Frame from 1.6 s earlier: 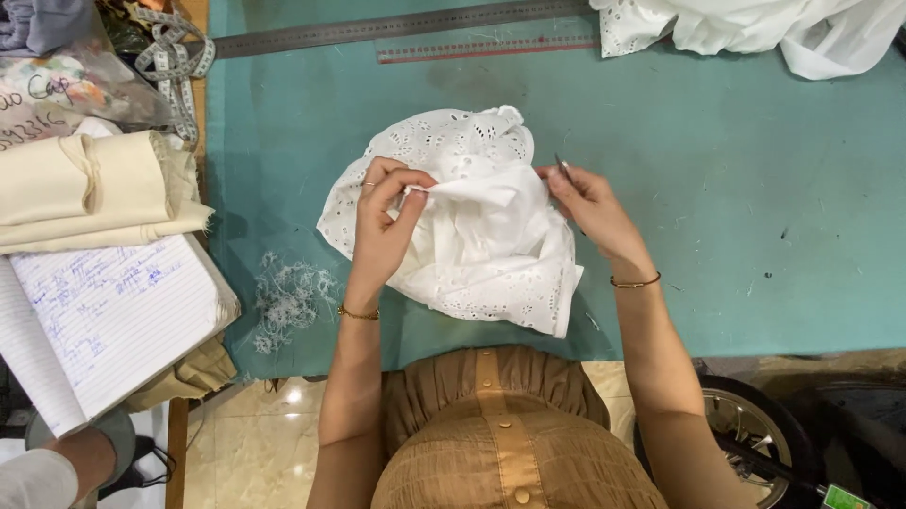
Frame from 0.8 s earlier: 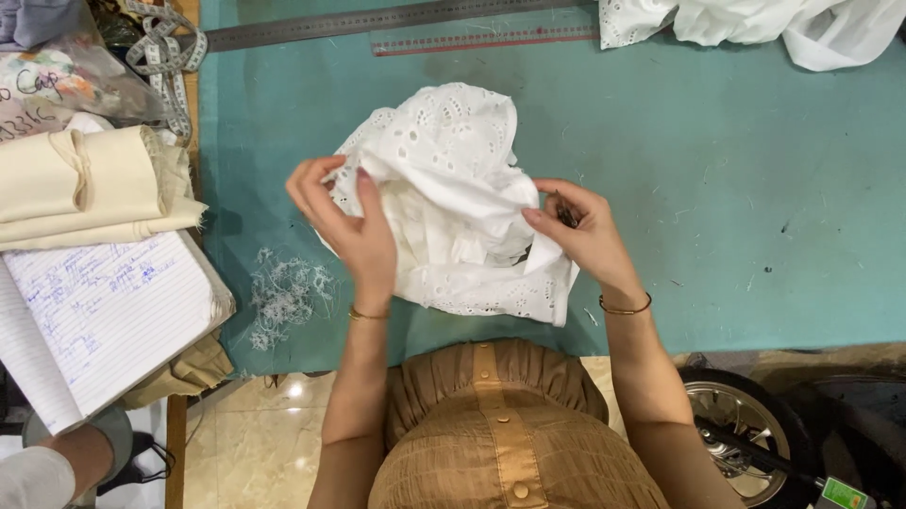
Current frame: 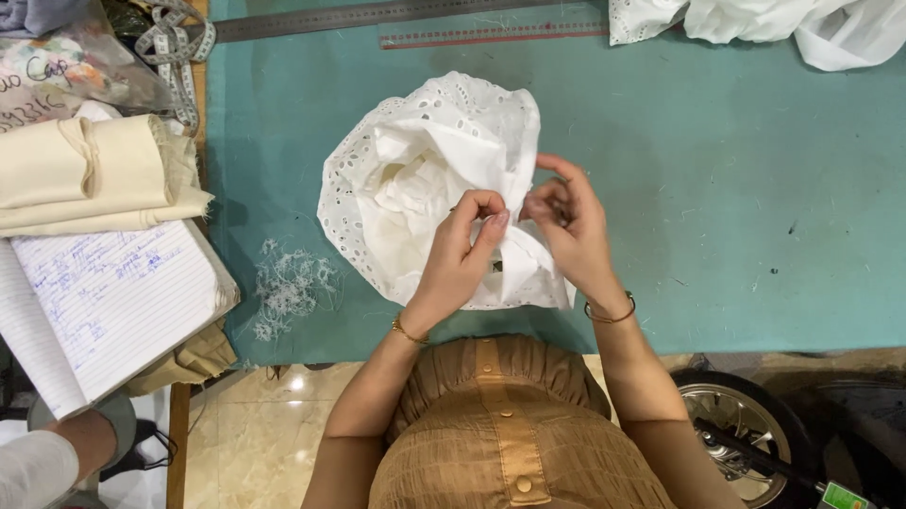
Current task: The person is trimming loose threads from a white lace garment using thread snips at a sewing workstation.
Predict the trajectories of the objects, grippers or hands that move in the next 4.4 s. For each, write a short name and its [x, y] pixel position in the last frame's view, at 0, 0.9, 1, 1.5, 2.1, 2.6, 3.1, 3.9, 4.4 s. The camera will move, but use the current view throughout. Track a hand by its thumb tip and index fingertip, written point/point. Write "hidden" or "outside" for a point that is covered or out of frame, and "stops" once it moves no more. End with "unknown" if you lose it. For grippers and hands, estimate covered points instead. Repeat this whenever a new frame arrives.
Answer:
white lace garment: [442, 191] [429, 183] [430, 182] [431, 181] [430, 180] [435, 180] [431, 192] [426, 206] [431, 201]
metal thread snips: [558, 209] [544, 200] [548, 201] [545, 213] [532, 211] [533, 205] [531, 226] [559, 206] [552, 222]
left hand: [503, 219]/[501, 213] [506, 221]/[493, 215] [502, 217]/[499, 212] [500, 220]/[501, 213] [498, 224]/[500, 217] [503, 236]/[501, 232] [494, 217]/[486, 196] [464, 209]/[458, 189] [527, 278]/[525, 267]
right hand: [532, 203]/[535, 165] [507, 204]/[512, 197] [510, 201]/[510, 197] [512, 209]/[514, 205] [508, 206]/[506, 207] [512, 197]/[512, 200] [502, 223]/[496, 222] [530, 195]/[524, 175] [529, 201]/[532, 194]

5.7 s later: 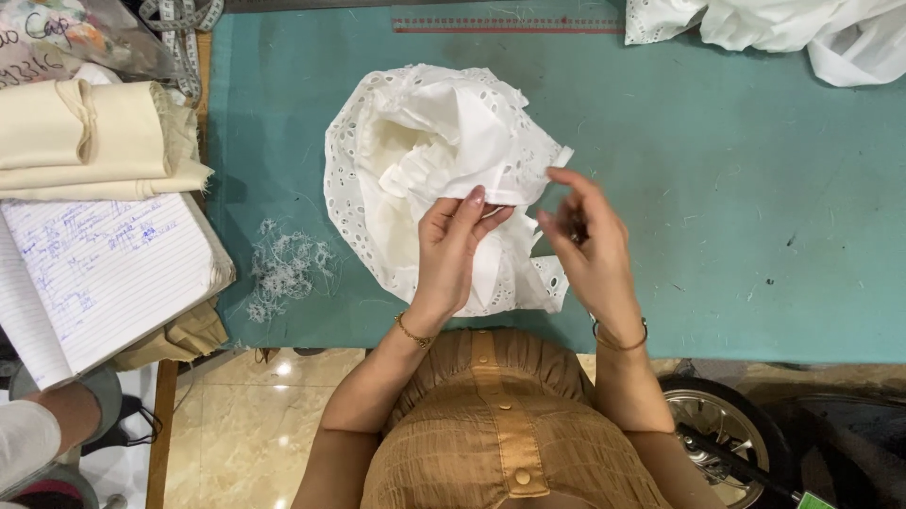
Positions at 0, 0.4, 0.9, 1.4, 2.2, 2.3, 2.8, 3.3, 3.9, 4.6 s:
metal thread snips: [575, 226] [553, 196] [683, 181] [531, 221] [531, 218] [531, 218] [546, 208] [535, 223] stops
left hand: [474, 198]/[494, 195] [446, 200]/[469, 199] [445, 183]/[463, 184] [497, 202]/[516, 201] [509, 214]/[519, 215] [508, 214]/[519, 214] [520, 219]/[528, 233] [514, 217]/[524, 223] stops
right hand: [543, 214]/[552, 175] [548, 199]/[550, 176] [678, 170]/[693, 175] [531, 228]/[521, 183] [528, 227]/[521, 184] [528, 227]/[520, 185] [533, 215]/[534, 193] [530, 234]/[530, 184] [530, 234]/[524, 190] [533, 233]/[525, 190]

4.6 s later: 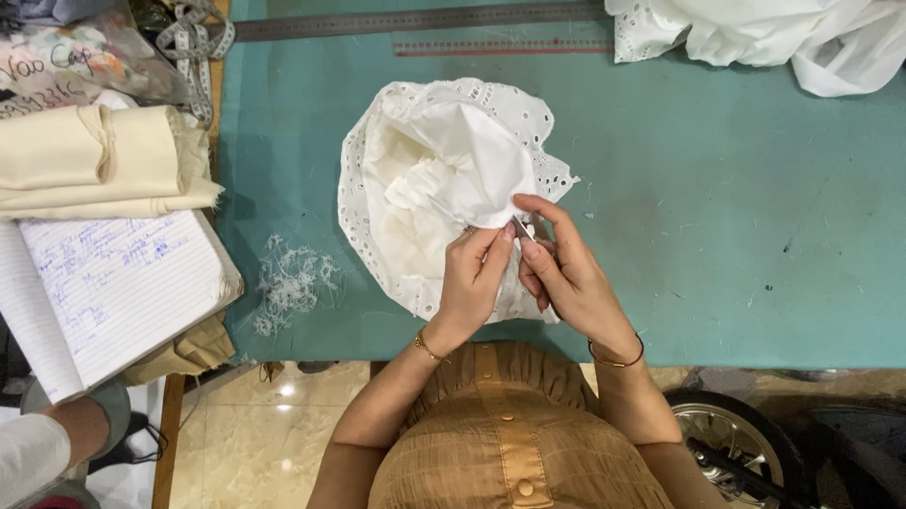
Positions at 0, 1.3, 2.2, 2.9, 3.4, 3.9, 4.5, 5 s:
metal thread snips: [529, 233] [530, 240] [535, 237] [550, 238] [567, 238] [559, 226] [553, 223] [573, 235]
left hand: [509, 233]/[516, 232] [493, 230]/[515, 229] [506, 232]/[519, 226] [513, 232]/[529, 226] [528, 238]/[531, 233] [513, 229]/[518, 226] [512, 230]/[520, 230] [528, 248]/[532, 226]
right hand: [526, 244]/[518, 202] [532, 246]/[525, 204] [538, 243]/[528, 207] [548, 236]/[537, 208] [537, 222]/[549, 211] [556, 238]/[552, 216] [540, 230]/[556, 222] [542, 218]/[540, 196]

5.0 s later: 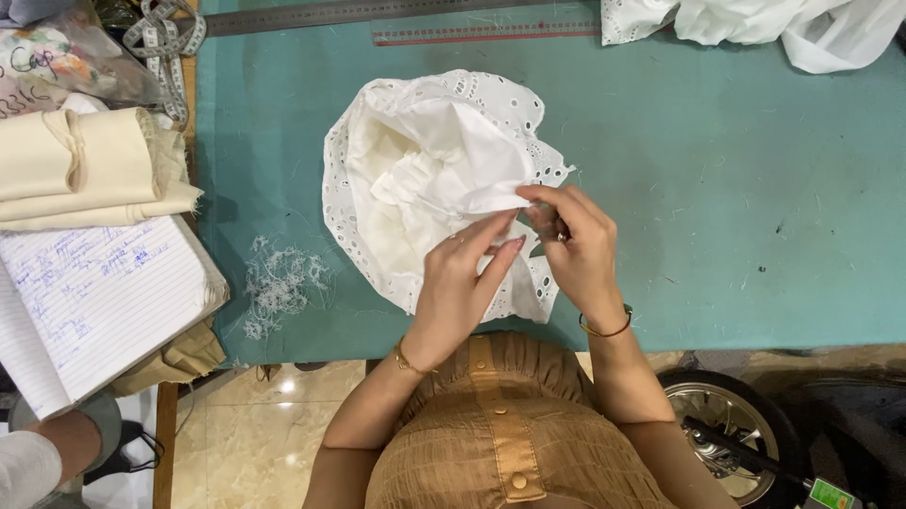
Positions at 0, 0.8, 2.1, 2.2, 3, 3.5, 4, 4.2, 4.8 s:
white lace garment: [439, 191] [441, 197] [438, 197] [439, 198] [392, 221] [396, 206] [379, 221] [379, 220] [353, 226]
metal thread snips: [559, 226] [554, 230] [543, 225] [539, 227] [497, 212] [512, 189] [519, 152] [539, 99] [478, 253]
left hand: [514, 242]/[518, 219] [497, 222]/[500, 208] [497, 224]/[493, 209] [494, 225]/[488, 211] [437, 257]/[434, 260] [473, 280]/[466, 267] [374, 274]/[403, 249] [378, 270]/[392, 257] [408, 267]/[403, 252]
right hand: [528, 211]/[524, 189] [517, 223]/[519, 218] [513, 226]/[508, 220] [513, 226]/[507, 218] [484, 215]/[469, 201] [492, 180]/[483, 178] [505, 151]/[492, 148] [530, 112]/[524, 98] [467, 252]/[438, 236]

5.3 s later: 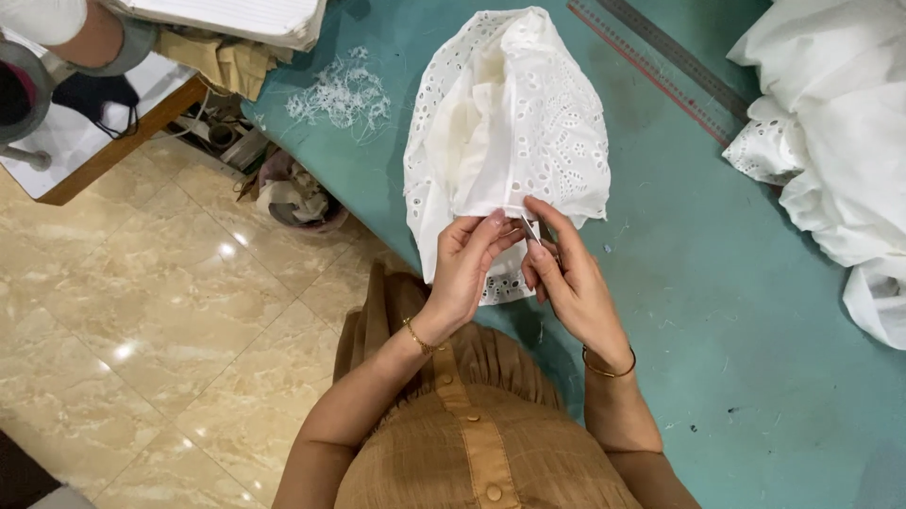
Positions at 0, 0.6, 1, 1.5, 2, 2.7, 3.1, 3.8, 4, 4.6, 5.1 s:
white lace garment: [504, 148] [508, 147] [505, 149] [510, 152] [507, 151] [506, 159] [505, 169] [508, 155] [497, 158] [501, 173] [498, 171]
metal thread snips: [538, 238] [533, 236] [560, 235] [550, 245] [553, 222] [551, 230] [557, 236] [558, 234] [566, 231] [655, 204] [672, 204]
left hand: [492, 221]/[508, 221] [495, 227]/[513, 223] [492, 227]/[512, 219] [496, 223]/[513, 230] [503, 217]/[518, 210] [513, 218]/[525, 214] [509, 211]/[524, 203] [521, 211]/[524, 214] [511, 219]/[502, 214] [466, 198]/[476, 212] [456, 187]/[477, 200]
right hand: [531, 249]/[526, 205] [527, 246]/[528, 198] [543, 244]/[537, 208] [515, 230]/[516, 202] [524, 211]/[520, 196] [523, 224]/[519, 204] [529, 219]/[530, 204] [527, 218]/[530, 206] [537, 213]/[543, 200] [619, 200]/[615, 180] [631, 186]/[641, 177]

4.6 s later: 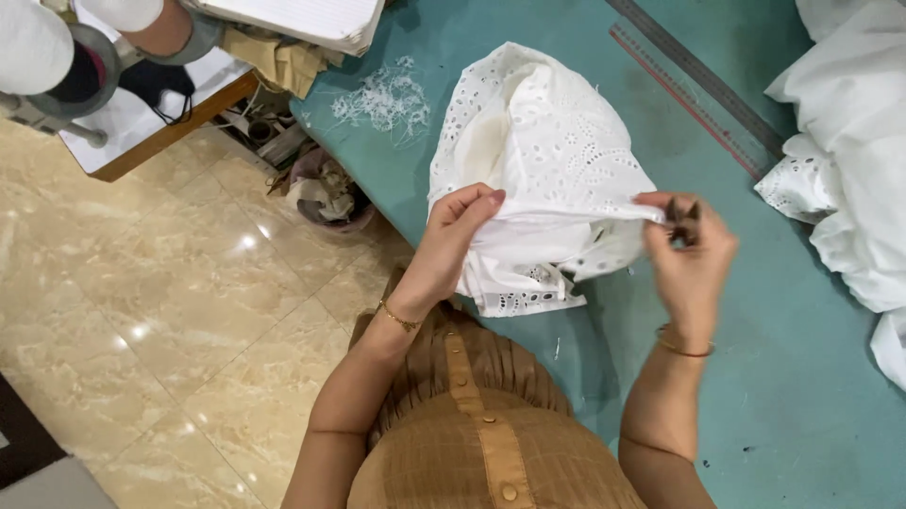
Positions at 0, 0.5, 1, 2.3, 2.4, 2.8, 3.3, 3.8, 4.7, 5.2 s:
metal thread snips: [682, 223] [701, 224] [579, 246] [574, 232] [570, 230] [563, 240] [556, 248] [576, 235] [589, 255] [647, 235]
left hand: [500, 201]/[508, 216] [491, 190]/[510, 205] [506, 221]/[524, 230] [513, 226]/[498, 229] [510, 226]/[502, 224] [508, 226]/[504, 215] [508, 224]/[503, 215] [518, 233]/[516, 232] [555, 281]/[555, 284] [495, 215]/[517, 215]
right hand: [647, 217]/[644, 198] [662, 204]/[671, 195] [536, 239]/[538, 217] [532, 224]/[541, 215] [532, 225]/[538, 219] [525, 231]/[536, 224] [525, 239]/[535, 232] [535, 231]/[546, 219] [570, 237]/[575, 235] [635, 223]/[641, 218]

